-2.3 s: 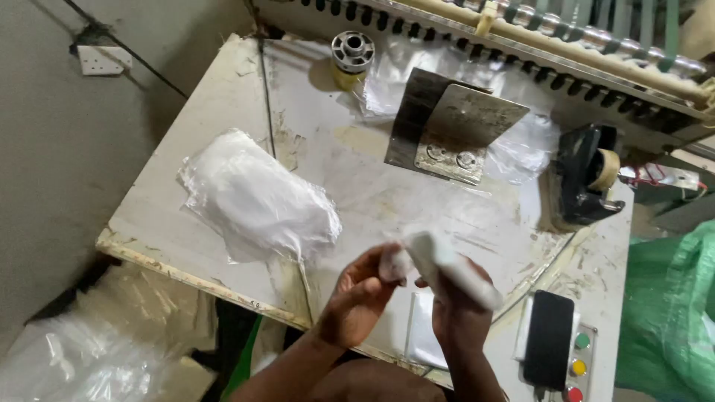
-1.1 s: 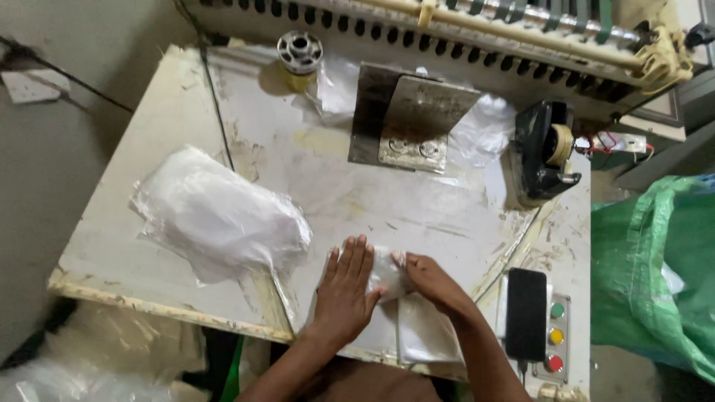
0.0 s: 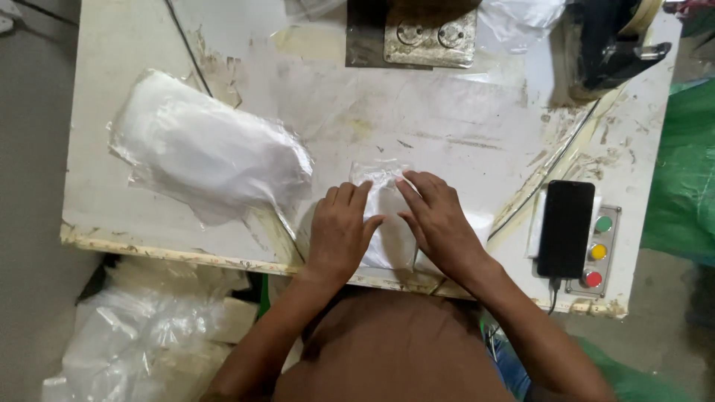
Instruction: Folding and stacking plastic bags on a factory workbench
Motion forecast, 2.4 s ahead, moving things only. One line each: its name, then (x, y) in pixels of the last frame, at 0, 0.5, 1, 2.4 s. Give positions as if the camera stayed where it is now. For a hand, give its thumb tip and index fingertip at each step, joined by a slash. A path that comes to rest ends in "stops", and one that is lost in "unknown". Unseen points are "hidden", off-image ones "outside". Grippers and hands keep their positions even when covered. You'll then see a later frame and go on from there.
folded bundle of plastic bags: (382, 218) (400, 271) (398, 271) (445, 208)
left hand: (384, 222)/(368, 183) (392, 250)/(380, 250) (396, 249)/(388, 249) (444, 241)/(454, 222)
right hand: (399, 213)/(395, 180) (404, 246)/(407, 252) (421, 249)/(406, 240) (495, 181)/(491, 165)

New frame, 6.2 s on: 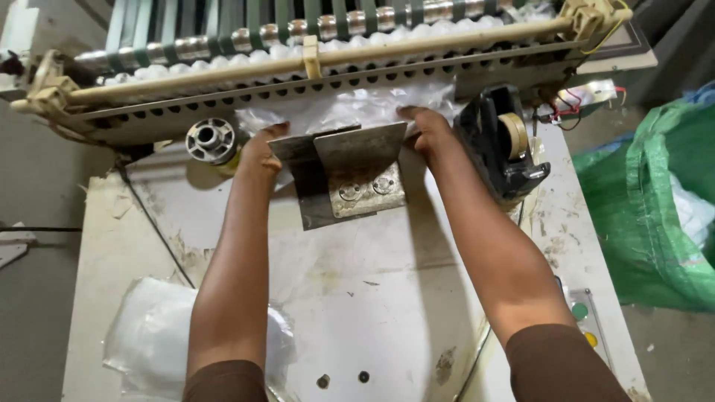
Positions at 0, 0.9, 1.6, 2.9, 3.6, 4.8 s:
bundle of clear plastic bags: (268, 132) (198, 244) outside outside outside (420, 350)
bundle of clear plastic bags: (408, 108) (481, 121) (465, 235) stops
left hand: (281, 147)/(289, 130) (191, 221)/(170, 222) outside outside outside (263, 368)/(265, 364)
right hand: (387, 99)/(403, 110) (478, 149)/(482, 156) (507, 361)/(511, 354) outside outside (424, 348)/(433, 318)

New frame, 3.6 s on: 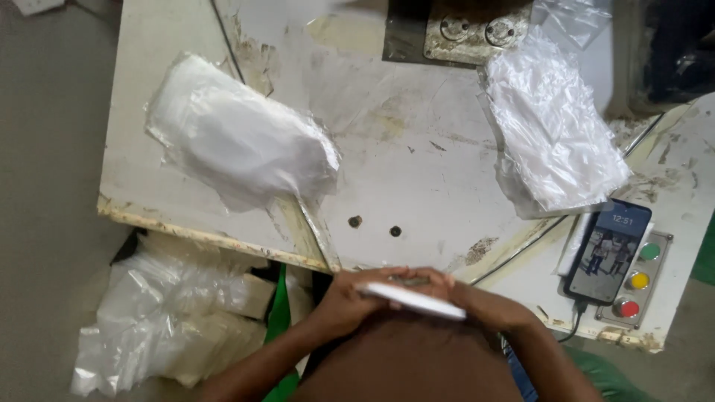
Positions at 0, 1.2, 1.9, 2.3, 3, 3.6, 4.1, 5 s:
bundle of clear plastic bags: (411, 300) (487, 203) (477, 205) (449, 190) (429, 215) (414, 213) (421, 229) (425, 276)
single clear plastic bag: hidden (295, 192) (405, 207) (403, 149) hidden hidden hidden hidden
left hand: (398, 309)/(400, 280) (295, 183)/(296, 181) (374, 235)/(394, 198) (465, 229)/(473, 214) (428, 229)/(423, 181) (423, 232)/(422, 186) (421, 241)/(404, 187) (429, 261)/(438, 239)
right hand: (449, 284)/(409, 276) (464, 220)/(482, 198) (466, 232)/(472, 205) (465, 225)/(488, 205) (447, 200)/(440, 215) (402, 250)/(415, 201) (434, 233)/(449, 196) (445, 264)/(443, 258)

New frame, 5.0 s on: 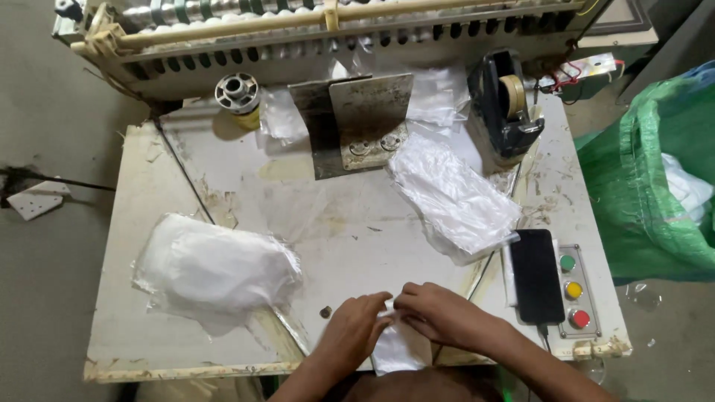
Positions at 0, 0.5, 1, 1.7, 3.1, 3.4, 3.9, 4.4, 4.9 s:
bundle of clear plastic bags: (400, 341) (395, 308) (397, 285) (430, 267) (425, 291) stops
bundle of clear plastic bags: (452, 195) (452, 195) (452, 195) (452, 195) (405, 208) (405, 381) (391, 368) (378, 343) (392, 290)
left hand: (390, 321)/(391, 299) (373, 283)/(379, 285) (381, 309)/(402, 296) (440, 300)/(442, 294) (406, 236)/(390, 227) (371, 361)/(383, 358) (363, 375)/(382, 370) (368, 331)/(363, 328) (364, 300)/(352, 267)
right hand: (401, 318)/(398, 313) (421, 254)/(414, 246) (520, 105)/(510, 125) (449, 287)/(452, 283) (415, 227)/(416, 206) (423, 364)/(400, 362) (403, 382)/(378, 356) (402, 343)/(387, 329) (389, 317)/(392, 270)

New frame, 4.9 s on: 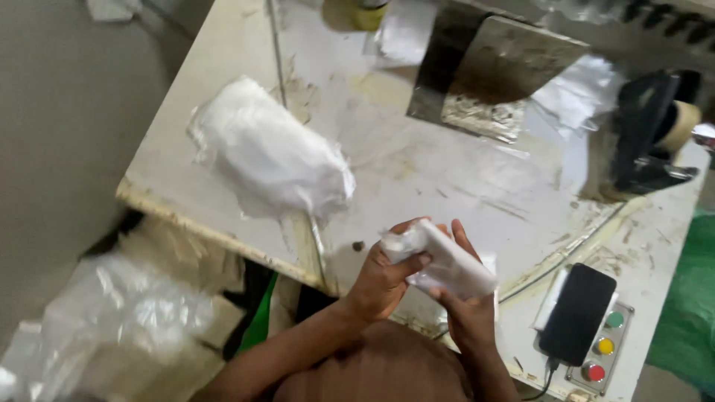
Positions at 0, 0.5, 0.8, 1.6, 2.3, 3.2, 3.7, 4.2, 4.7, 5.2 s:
bundle of clear plastic bags: (441, 259) (463, 245) (392, 269) (459, 229) (427, 251) (431, 243) (425, 264) (437, 302) (430, 311) (478, 257)
single clear plastic bag: hidden (315, 198) (329, 217) (422, 201) hidden hidden hidden hidden hidden hidden
left hand: (426, 258)/(425, 219) (320, 196)/(314, 195) (369, 251)/(380, 241) (461, 244)/(466, 226) (437, 259)/(438, 216) (417, 255)/(419, 217) (417, 263)/(420, 235) (433, 287)/(433, 272) (428, 278)/(421, 280) (449, 244)/(471, 233)
right hand: (438, 285)/(454, 241) (457, 256)/(455, 242) (403, 275)/(406, 250) (461, 242)/(470, 225) (440, 239)/(436, 255) (433, 246)/(444, 215) (437, 265)/(438, 241) (446, 284)/(441, 277) (446, 284)/(437, 276) (586, 220)/(596, 185)

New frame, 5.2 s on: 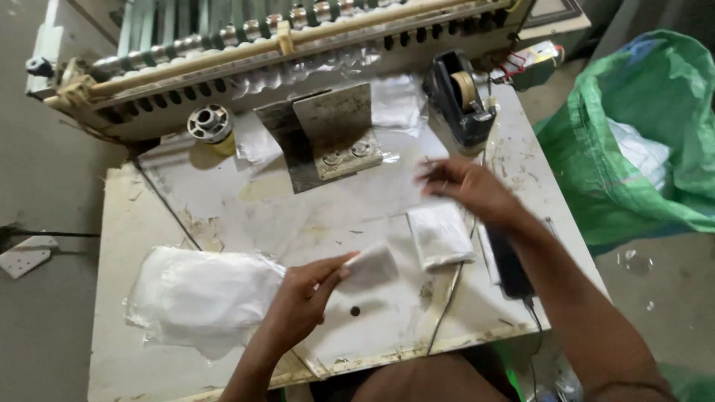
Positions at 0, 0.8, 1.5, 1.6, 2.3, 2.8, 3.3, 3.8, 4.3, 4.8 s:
bundle of clear plastic bags: (440, 234) (440, 234) (440, 234) (440, 234) (438, 256) (423, 285) (677, 140) hidden hidden hidden
bundle of clear plastic bags: (369, 271) (383, 268) (402, 264) (408, 265) (433, 235) (429, 269) (690, 138) hidden hidden hidden
open green woven sack: (628, 145) (628, 145) (628, 145) (628, 145) (628, 145) (628, 145) (628, 145) (640, 163) (646, 171) (648, 188)
left hand: (347, 275)/(360, 256) (385, 290)/(392, 277) (417, 285)/(425, 279) (423, 285)/(428, 274) (430, 248)/(415, 209) (427, 273)/(427, 268) (410, 265)/(412, 252) (528, 237)/(546, 202) (582, 215)/(575, 213) (599, 206)/(596, 216)
right hand: (429, 194)/(421, 168) (483, 124)/(480, 139) (433, 292)/(438, 290) (438, 294)/(444, 290) (435, 258)/(466, 222) (445, 285)/(439, 267) (701, 155)/(711, 147) (676, 256)/(675, 247) (672, 283)/(676, 277) (714, 274)/outside

